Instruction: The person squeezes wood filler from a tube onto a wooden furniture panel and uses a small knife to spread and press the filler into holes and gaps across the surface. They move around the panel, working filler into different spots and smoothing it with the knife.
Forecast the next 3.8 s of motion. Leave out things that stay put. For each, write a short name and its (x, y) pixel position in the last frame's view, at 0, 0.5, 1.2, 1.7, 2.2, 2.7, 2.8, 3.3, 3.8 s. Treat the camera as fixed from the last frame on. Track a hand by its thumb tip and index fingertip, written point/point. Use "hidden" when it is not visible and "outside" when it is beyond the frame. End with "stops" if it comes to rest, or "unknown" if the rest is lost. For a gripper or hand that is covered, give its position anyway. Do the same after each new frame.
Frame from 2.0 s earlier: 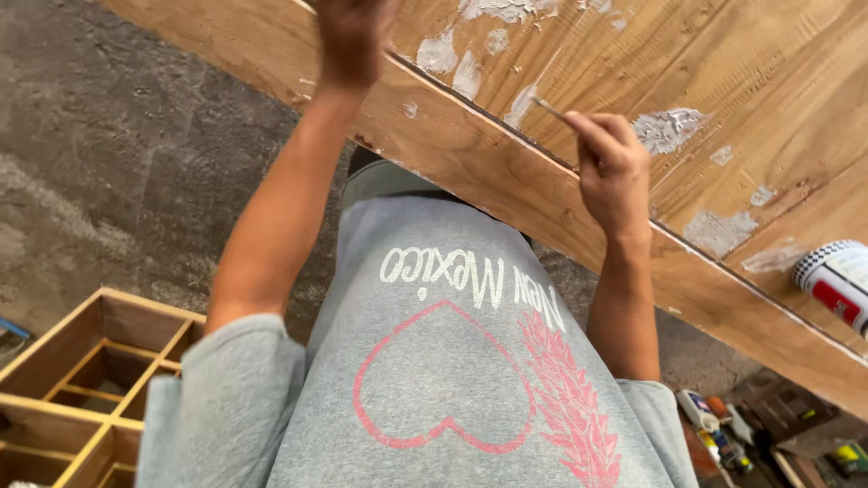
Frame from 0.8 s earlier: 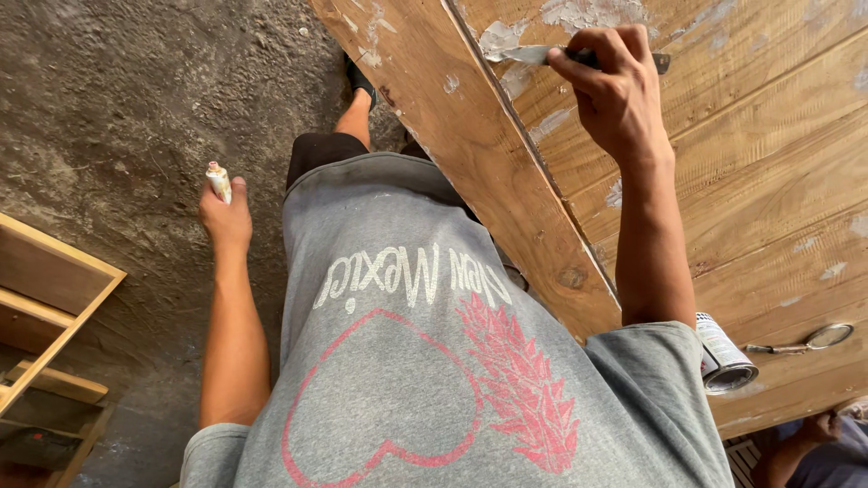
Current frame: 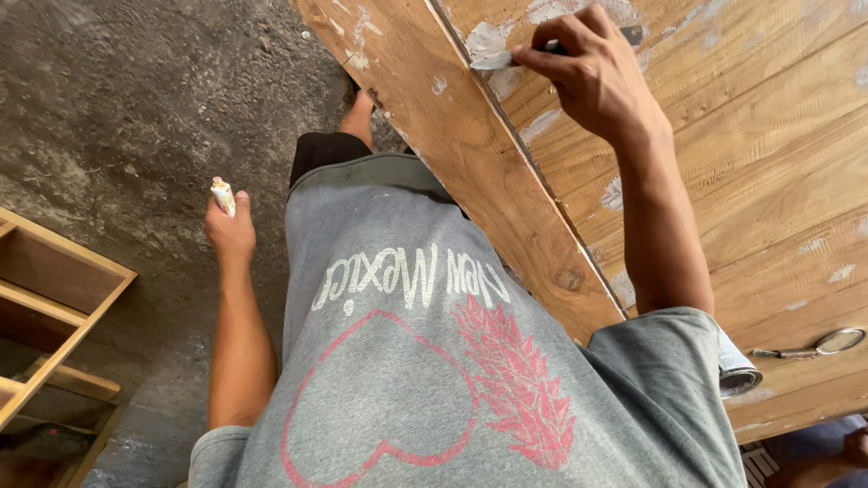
small knife with dark handle: (547, 50) (566, 55) (571, 64) (572, 79) (574, 116) (596, 172) (609, 188) (512, 224) (468, 254)
small white filler tube: (224, 198) (227, 189) (227, 181) (220, 175) (224, 172) (260, 142) (263, 122) (317, 138) (329, 142)
left hand: (243, 191)/(231, 195) (247, 180)/(234, 184) (247, 174)/(234, 176) (241, 169)/(228, 174) (247, 167)/(233, 168) (284, 142)/(265, 142) (285, 120)/(264, 115) (327, 136)/(332, 118) (325, 134)/(357, 116)
right hand: (553, 65)/(521, 63) (573, 69)/(538, 65) (581, 79)/(552, 67) (581, 92)/(548, 81) (582, 126)/(573, 112) (581, 181)/(598, 173) (588, 187)/(606, 186) (496, 214)/(500, 222) (455, 245)/(466, 246)

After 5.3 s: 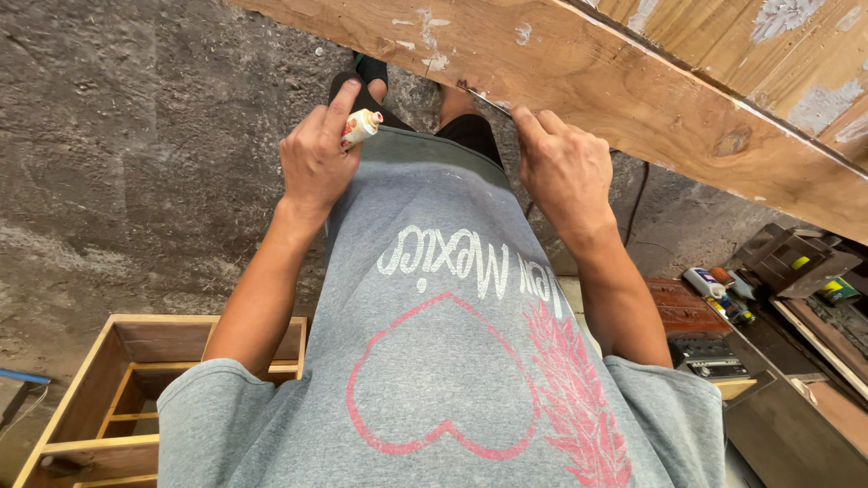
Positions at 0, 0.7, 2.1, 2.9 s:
small knife with dark handle: (513, 115) (558, 130) (644, 178) (643, 181)
small white filler tube: (359, 127) (365, 133) (400, 130) (449, 140)
left hand: (356, 127)/(352, 81) (364, 131)/(362, 89) (418, 124)/(423, 94) (462, 138)/(477, 112)
right hand: (521, 130)/(520, 115) (556, 136)/(557, 115) (626, 178)/(655, 175) (653, 187)/(625, 182)

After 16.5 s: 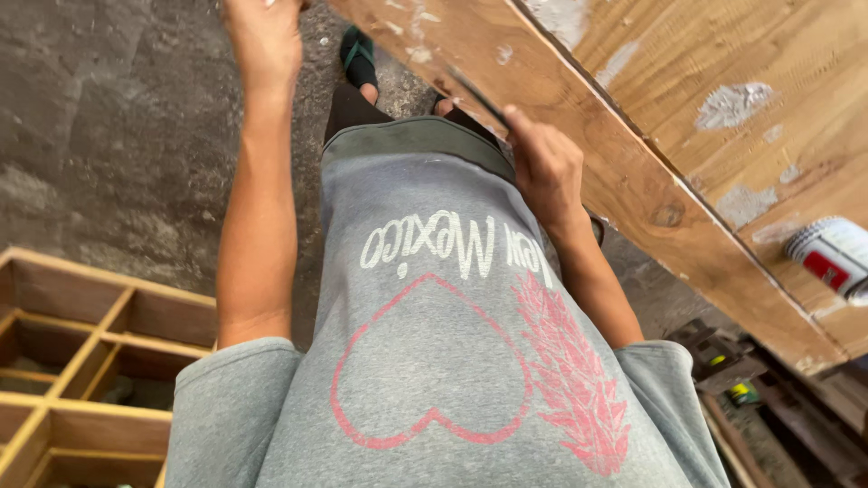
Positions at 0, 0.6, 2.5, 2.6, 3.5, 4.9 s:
small knife with dark handle: (496, 113) (590, 226) (731, 136) (732, 136) (417, 87) (403, 72)
small white filler tube: hidden outside (811, 436) (675, 376) (177, 159) (207, 178)
right hand: (514, 138)/(503, 112) (576, 243)/(596, 231) (720, 171)/(739, 143) (721, 169)/(741, 140) (438, 103)/(413, 83) (415, 87)/(392, 68)

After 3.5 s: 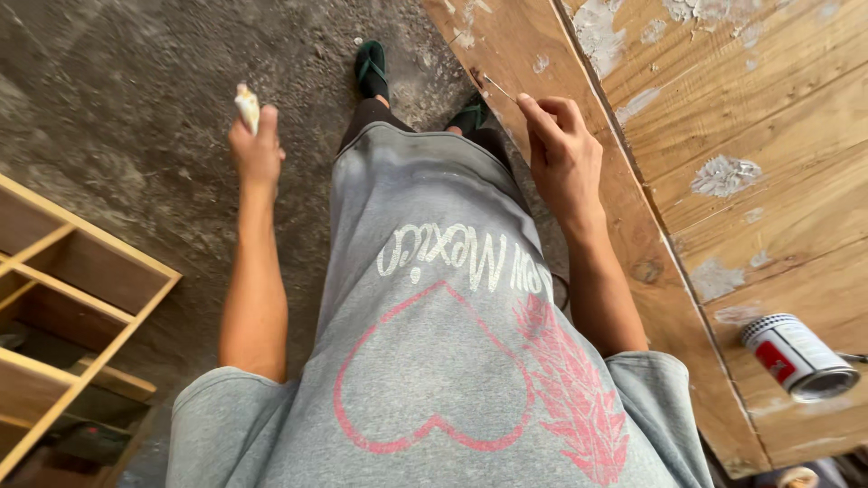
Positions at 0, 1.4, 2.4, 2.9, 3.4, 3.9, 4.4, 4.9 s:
small knife with dark handle: (521, 104) (510, 89) (528, 77) (537, 71) (547, 81) (552, 83) (540, 73) (529, 64)
small white filler tube: (247, 108) (259, 138) (267, 139) (267, 144) (272, 145) stops
left hand: (269, 104)/(270, 114) (278, 131)/(271, 141) (286, 134)/(279, 143) (286, 138)/(279, 149) (291, 140)/(283, 149) stops
right hand: (532, 124)/(521, 99) (515, 105)/(502, 82) (528, 95)/(510, 77) (537, 86)/(515, 67) (541, 97)/(521, 80) (547, 98)/(526, 81) (546, 88)/(519, 74) (534, 85)/(502, 63)

